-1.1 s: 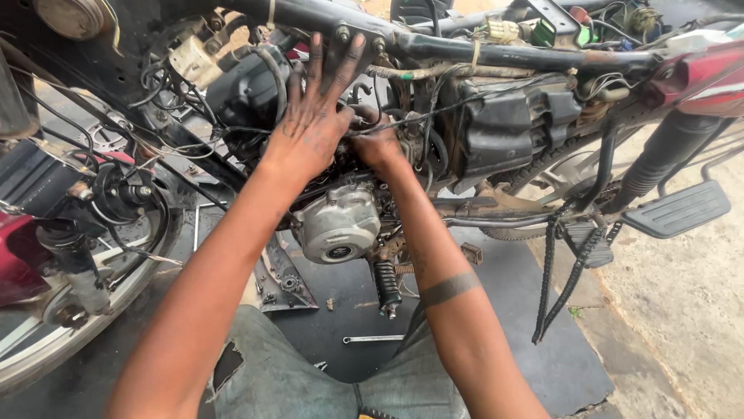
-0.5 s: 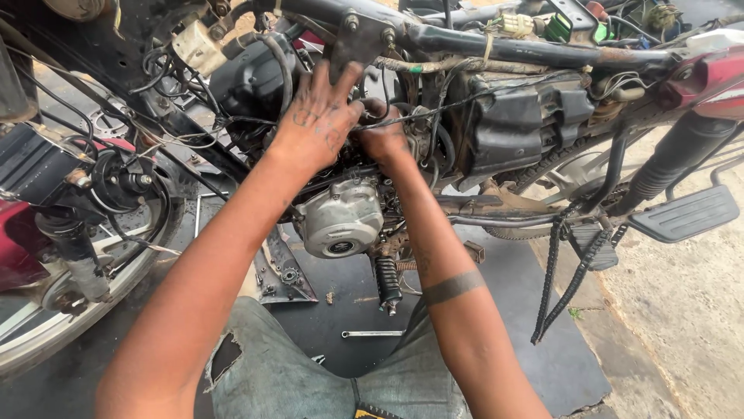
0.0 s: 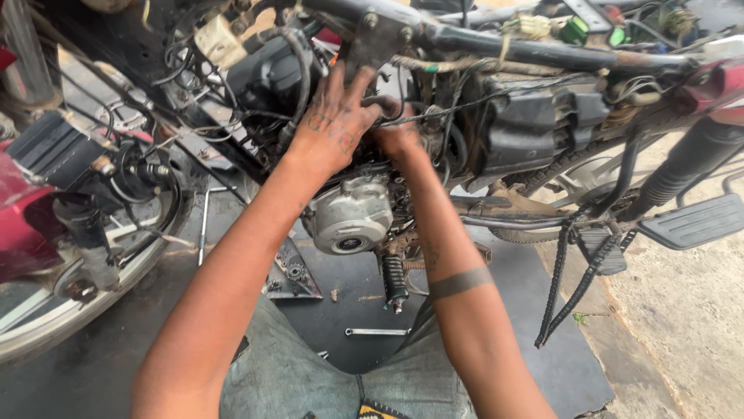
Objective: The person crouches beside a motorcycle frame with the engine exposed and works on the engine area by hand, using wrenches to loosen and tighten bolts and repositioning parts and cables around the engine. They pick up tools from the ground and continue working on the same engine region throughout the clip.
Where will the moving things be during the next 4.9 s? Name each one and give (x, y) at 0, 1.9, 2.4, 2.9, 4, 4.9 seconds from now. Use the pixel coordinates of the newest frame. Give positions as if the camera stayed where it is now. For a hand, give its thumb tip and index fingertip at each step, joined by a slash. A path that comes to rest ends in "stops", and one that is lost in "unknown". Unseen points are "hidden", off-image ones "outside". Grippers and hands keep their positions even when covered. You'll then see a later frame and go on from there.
long silver double-ended ring wrench: hidden (329, 407) outside (356, 364) (396, 220) (386, 198)
left hand: (351, 127)/(373, 115) (323, 382)/(324, 379) (330, 411)/(330, 408) (359, 373)/(359, 370) (373, 225)/(388, 218) (370, 206)/(352, 179)

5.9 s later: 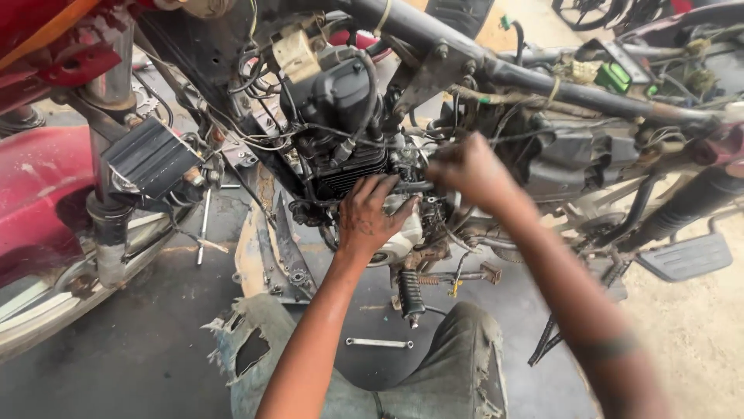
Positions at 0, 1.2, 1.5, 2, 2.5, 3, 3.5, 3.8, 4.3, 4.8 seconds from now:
long silver double-ended ring wrench: (444, 186) (437, 176) (420, 181) (417, 180) (422, 180) (410, 187) (415, 181) (418, 191) (425, 180) (423, 189)
right hand: (429, 172)/(434, 166) (423, 169)/(423, 169) (422, 192)/(419, 185) (419, 189)/(415, 169) (415, 179)/(412, 178) (407, 198)/(408, 177) (416, 193)/(423, 166) (421, 208)/(421, 172) (430, 193)/(424, 166) (427, 205)/(424, 172)

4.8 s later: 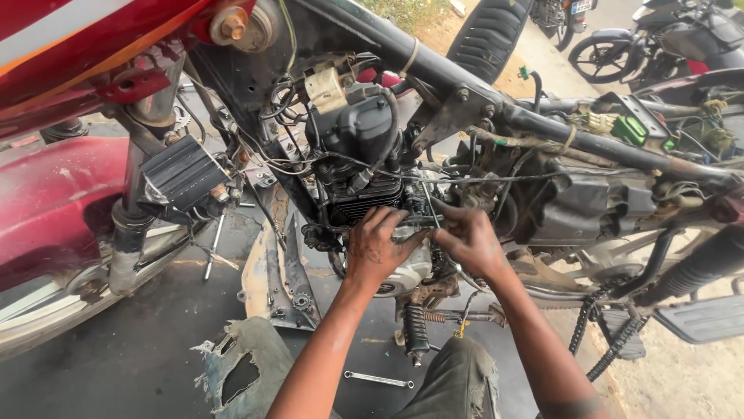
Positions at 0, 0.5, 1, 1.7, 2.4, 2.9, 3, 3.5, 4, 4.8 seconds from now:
long silver double-ended ring wrench: (435, 218) (459, 199) (435, 221) (441, 213) (444, 222) (447, 229) (446, 227) (445, 227) (457, 196) (436, 274)
left hand: (425, 234)/(404, 213) (426, 234)/(402, 213) (425, 234)/(405, 212) (424, 234)/(407, 213) (435, 234)/(415, 212) (434, 235)/(412, 214) (433, 234)/(412, 215) (434, 237)/(413, 215) (433, 236)/(410, 216) (407, 240)/(422, 221)
right hand: (438, 233)/(436, 202) (439, 193)/(439, 196) (434, 238)/(435, 205) (427, 228)/(434, 200) (427, 206)/(430, 195) (432, 206)/(439, 193) (430, 204)/(437, 197) (436, 201)/(448, 189) (431, 186)/(434, 188) (424, 270)/(425, 258)

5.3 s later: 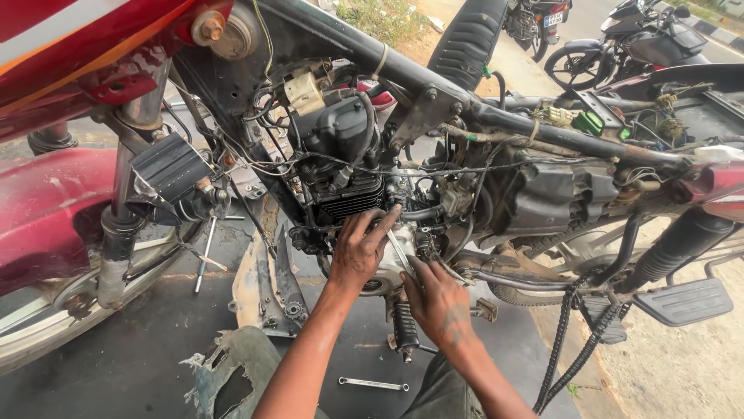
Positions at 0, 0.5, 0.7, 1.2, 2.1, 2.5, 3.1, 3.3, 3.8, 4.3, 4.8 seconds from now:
long silver double-ended ring wrench: (401, 255) (370, 348) (389, 387) (401, 345) (401, 345) (401, 345) (401, 345) (401, 345) (401, 345) (379, 344) (379, 341)
left hand: (384, 232)/(399, 206) (394, 229)/(385, 207) (383, 210)/(373, 190) (367, 140)/(366, 103) (367, 139)/(368, 102) (370, 139)/(368, 102) (368, 138)/(369, 102) (370, 138)/(370, 102) (368, 172)/(390, 164) (377, 181)/(378, 173) (379, 179)/(383, 178)
right hand: (401, 279)/(409, 260) (380, 368)/(389, 361) (374, 376)/(377, 374) (385, 171)/(389, 170) (380, 170)/(390, 172) (385, 164)/(385, 172) (386, 168)/(390, 173) (386, 167)/(386, 171) (394, 286)/(392, 286) (380, 371)/(384, 364) (389, 364)/(399, 360)

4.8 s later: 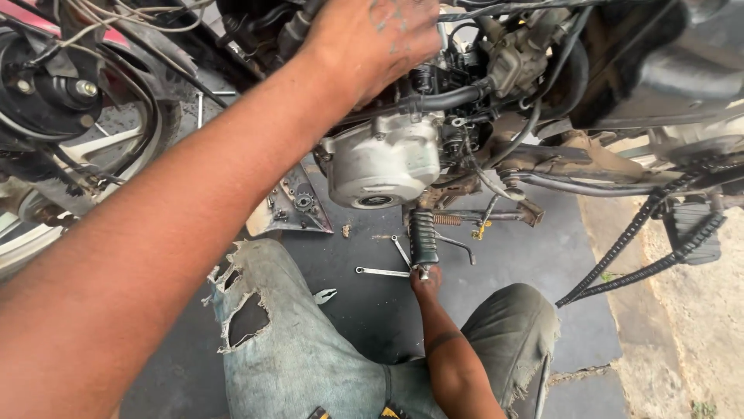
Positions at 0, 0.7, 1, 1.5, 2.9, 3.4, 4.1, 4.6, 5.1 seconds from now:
long silver double-ended ring wrench: (403, 254) (378, 308) (415, 339) (438, 192) (433, 295) (422, 239) outside (440, 266) (469, 217)
left hand: (402, 51)/(409, 50) (424, 19)/(404, 24) (450, 8)/(457, 35) (413, 44)/(395, 44) outside outside (401, 36)/(389, 35) (414, 64)/(450, 46) (441, 45)/(422, 50)
right hand: (414, 268)/(425, 265) (411, 316)/(400, 287) (427, 296)/(432, 275) (438, 136)/(435, 118) (418, 173)/(430, 152) (439, 182)/(444, 171) (445, 236)/(459, 233) (439, 170)/(424, 163) (455, 97)/(446, 101)

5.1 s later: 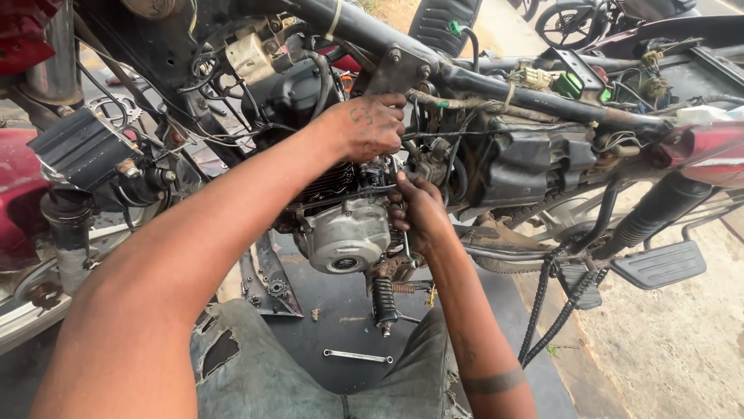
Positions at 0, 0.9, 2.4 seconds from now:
left hand: (388, 145)/(377, 148) (324, 184)/(385, 143) (371, 146)/(370, 143)
right hand: (399, 173)/(395, 177) (390, 190)/(390, 189) (393, 213)/(393, 192)

